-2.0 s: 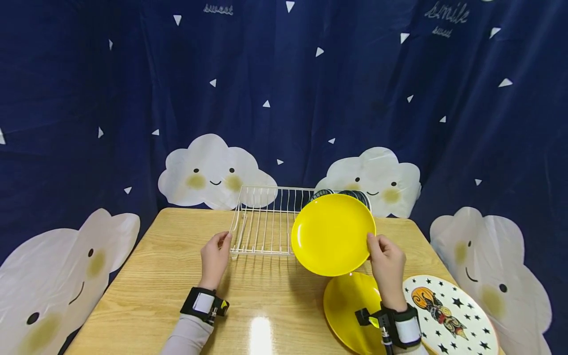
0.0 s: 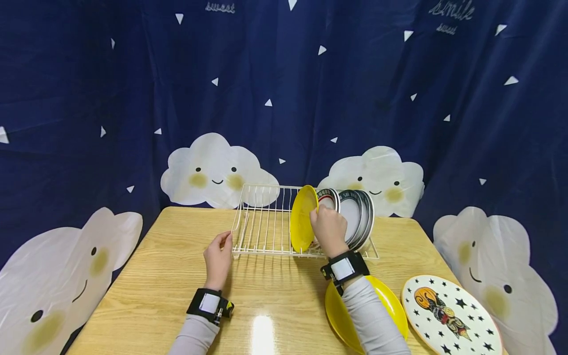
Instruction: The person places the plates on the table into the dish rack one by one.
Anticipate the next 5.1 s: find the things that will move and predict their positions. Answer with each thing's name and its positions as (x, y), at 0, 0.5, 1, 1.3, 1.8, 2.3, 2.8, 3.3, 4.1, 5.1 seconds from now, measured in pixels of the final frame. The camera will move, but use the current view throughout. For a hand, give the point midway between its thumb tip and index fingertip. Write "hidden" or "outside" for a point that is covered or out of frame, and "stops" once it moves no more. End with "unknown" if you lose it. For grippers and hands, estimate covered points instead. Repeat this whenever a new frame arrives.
right hand: (321, 215) (319, 220) (315, 223) (314, 224) (315, 227) (330, 232) (362, 250) (395, 277) (416, 325) unknown

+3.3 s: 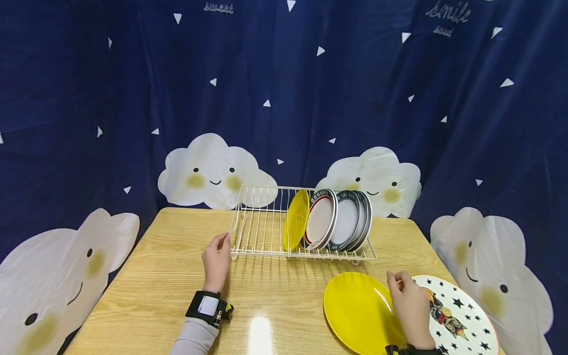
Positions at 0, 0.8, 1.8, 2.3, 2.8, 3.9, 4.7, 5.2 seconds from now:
yellow plate: (363, 314) (363, 314) (363, 314) (365, 312) (366, 311) (424, 285) (424, 246) (375, 220)
right hand: (393, 277) (414, 325) unknown

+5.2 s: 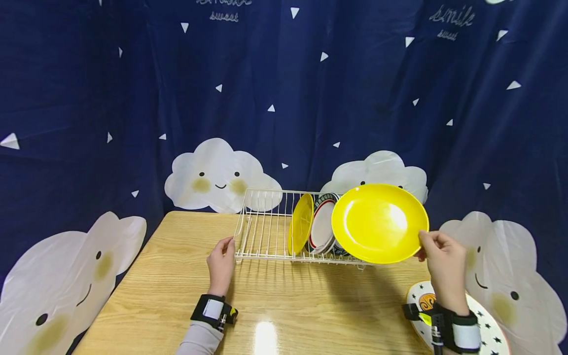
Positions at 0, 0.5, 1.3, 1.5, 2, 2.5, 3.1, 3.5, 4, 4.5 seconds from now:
yellow plate: (380, 224) (330, 208) (300, 216) (297, 219) (297, 219) (290, 221) (287, 222) stops
right hand: (421, 235) (367, 208) (317, 205) (314, 207) (313, 205) (306, 210) (301, 214) (300, 219) stops

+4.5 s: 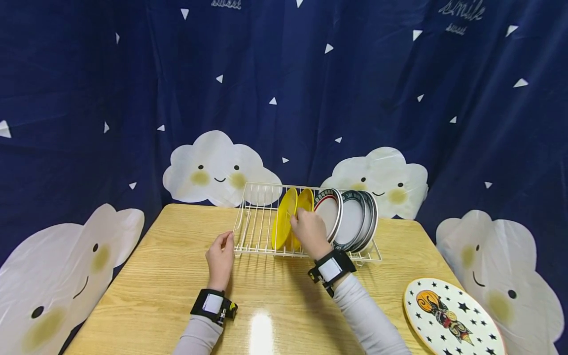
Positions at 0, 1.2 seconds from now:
right hand: (298, 219) (395, 243)

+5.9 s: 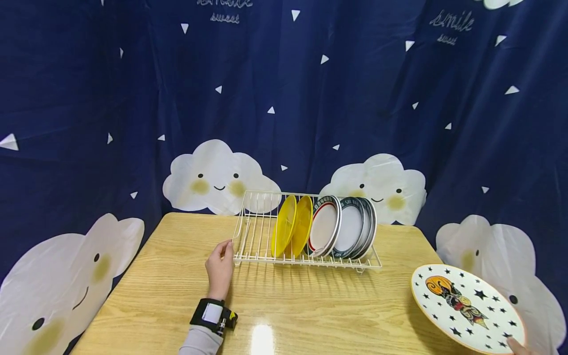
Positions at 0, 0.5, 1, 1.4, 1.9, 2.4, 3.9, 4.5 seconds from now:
white plate with black stars and cartoon picture: hidden (463, 270) (419, 234) (357, 215) (307, 209) (288, 200) (269, 220) (269, 220)

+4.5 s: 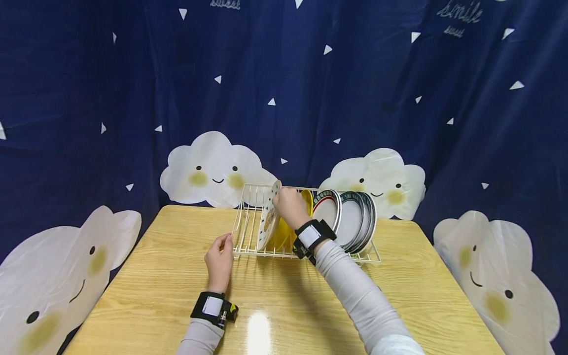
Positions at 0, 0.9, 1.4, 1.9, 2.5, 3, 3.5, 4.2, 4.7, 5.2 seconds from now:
right hand: (283, 200) (278, 196) (280, 196) (283, 199) (288, 200) (283, 200) (272, 198) stops

